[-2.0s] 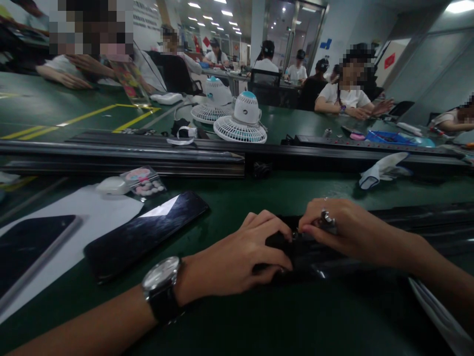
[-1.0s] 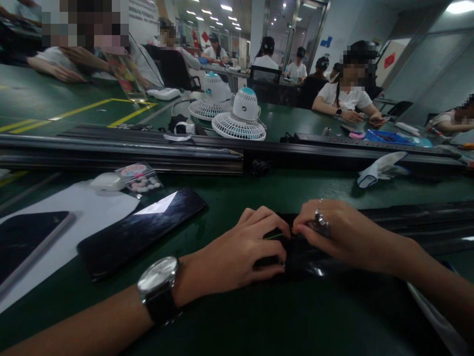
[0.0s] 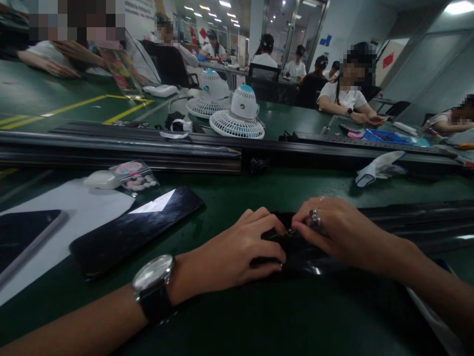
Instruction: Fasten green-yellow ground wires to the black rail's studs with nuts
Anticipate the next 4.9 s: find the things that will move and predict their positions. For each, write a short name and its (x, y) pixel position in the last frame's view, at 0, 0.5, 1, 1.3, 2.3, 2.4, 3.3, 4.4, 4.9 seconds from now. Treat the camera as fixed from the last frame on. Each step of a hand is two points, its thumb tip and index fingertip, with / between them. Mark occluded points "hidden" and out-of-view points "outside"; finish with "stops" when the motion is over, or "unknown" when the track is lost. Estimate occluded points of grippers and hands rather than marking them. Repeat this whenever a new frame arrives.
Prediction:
silver socket wrench: (308, 222) (311, 213) (310, 217) (319, 217) (322, 213) (320, 209) (305, 220) (317, 206) (315, 200)
right hand: (298, 225)/(296, 231) (298, 217)/(299, 225) (296, 222)/(297, 228) (304, 221)/(300, 228) (306, 217)/(302, 226) (305, 213)/(302, 223) (292, 225)/(294, 229) (305, 208)/(307, 220) (303, 211)/(305, 216)

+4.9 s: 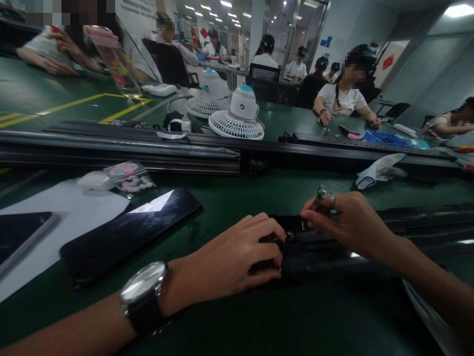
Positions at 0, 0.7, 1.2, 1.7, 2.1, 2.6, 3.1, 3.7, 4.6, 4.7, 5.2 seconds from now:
silver socket wrench: (315, 204) (310, 220) (313, 220) (320, 225) (316, 221) (324, 219) (314, 219) (315, 232) (321, 239) (321, 232) (318, 218)
left hand: (278, 276)/(280, 272) (277, 277)/(282, 274) (280, 277)/(283, 265) (272, 276)/(286, 276) (280, 279)/(280, 268) (276, 275)/(292, 268) (283, 278)/(278, 267) (274, 271)/(279, 274) (269, 270)/(285, 280) (273, 274)/(287, 275) (282, 276)/(278, 267)
right hand: (303, 214)/(305, 220) (298, 227)/(295, 233) (297, 228)/(298, 231) (305, 232)/(301, 234) (300, 230)/(299, 232) (308, 225)/(304, 227) (298, 223)/(301, 228) (303, 239)/(300, 241) (308, 236)/(298, 244) (311, 233)/(299, 238) (304, 225)/(302, 230)

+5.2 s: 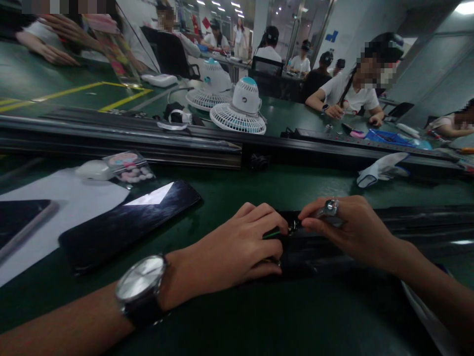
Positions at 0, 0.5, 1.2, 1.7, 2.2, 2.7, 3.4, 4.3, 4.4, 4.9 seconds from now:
silver socket wrench: (318, 214) (321, 227) (316, 219) (325, 215) (316, 218) (321, 207) (316, 209) (323, 205) (320, 206) (313, 216)
left hand: (281, 270)/(277, 261) (275, 266)/(290, 265) (282, 272)/(278, 263) (280, 271)/(286, 260) (281, 269)/(279, 266) (274, 258)/(284, 263) (280, 266)/(278, 262) (279, 272)/(284, 262) (280, 270)/(280, 260) (283, 267)/(278, 263)
right hand: (305, 221)/(302, 226) (310, 231)/(300, 230) (303, 224)/(301, 228) (312, 222)/(308, 223) (306, 223)/(303, 227) (310, 213)/(310, 219) (300, 214)/(302, 223) (311, 210)/(308, 216) (306, 211)/(305, 218) (297, 219)/(299, 225)

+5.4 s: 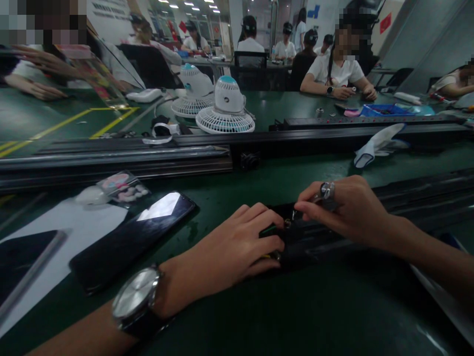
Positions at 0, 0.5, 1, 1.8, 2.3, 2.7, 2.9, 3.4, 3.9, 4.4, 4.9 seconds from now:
silver socket wrench: (313, 199) (308, 213) (308, 205) (311, 202) (308, 210) (318, 204) (309, 208) (318, 212) (312, 211) (311, 212) (319, 208)
left hand: (279, 264)/(280, 254) (273, 263)/(280, 266) (281, 267)/(278, 253) (280, 265)/(279, 255) (276, 261)/(279, 265) (278, 267)/(284, 257) (282, 265)/(277, 256) (276, 270)/(288, 259) (282, 265)/(277, 256) (281, 265)/(277, 258) (275, 265)/(276, 262)
right hand: (298, 205)/(300, 211) (297, 223)/(293, 226) (295, 211)/(298, 216) (297, 208)/(300, 213) (295, 221)/(295, 224) (303, 212)/(304, 215) (295, 215)/(298, 217) (304, 222)/(302, 221) (295, 216)/(301, 219) (296, 216)/(303, 220) (305, 213)/(304, 219)

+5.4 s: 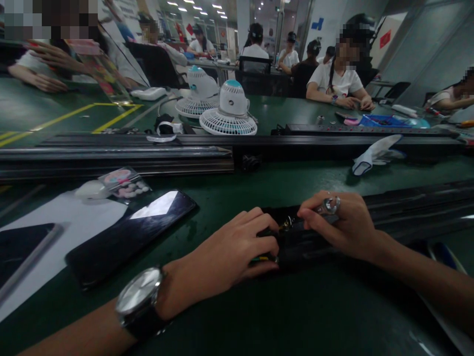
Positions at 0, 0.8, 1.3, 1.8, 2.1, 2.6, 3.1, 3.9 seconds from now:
silver socket wrench: (317, 211) (324, 202) (310, 212) (317, 203) (313, 201) (305, 214) (318, 196) (326, 205)
left hand: (277, 267)/(274, 262) (276, 268)/(275, 256) (274, 262)/(272, 265) (270, 256)/(273, 262) (270, 259)/(271, 254) (272, 260)/(270, 263) (279, 225)/(285, 235) (287, 237)/(294, 237)
right hand: (301, 215)/(303, 220) (303, 209)/(308, 214) (295, 219)/(300, 219) (306, 206)/(303, 214) (299, 203)/(300, 211) (299, 221)/(290, 222) (307, 195)/(305, 205) (323, 202)/(323, 212)

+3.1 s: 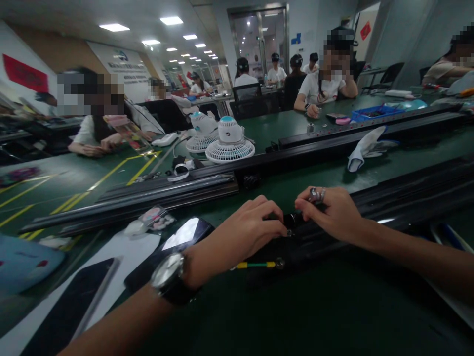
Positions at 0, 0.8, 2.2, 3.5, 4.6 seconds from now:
silver socket wrench: (307, 201) (315, 208) (311, 204) (311, 204) (314, 202)
left hand: (278, 232)/(287, 239) (293, 241)/(299, 240) (283, 234)/(296, 234) (287, 230)/(294, 231) (290, 236)/(295, 229)
right hand: (297, 202)/(299, 210) (310, 205)/(315, 214) (304, 201)/(308, 210) (302, 204)/(306, 212) (310, 201)/(311, 208)

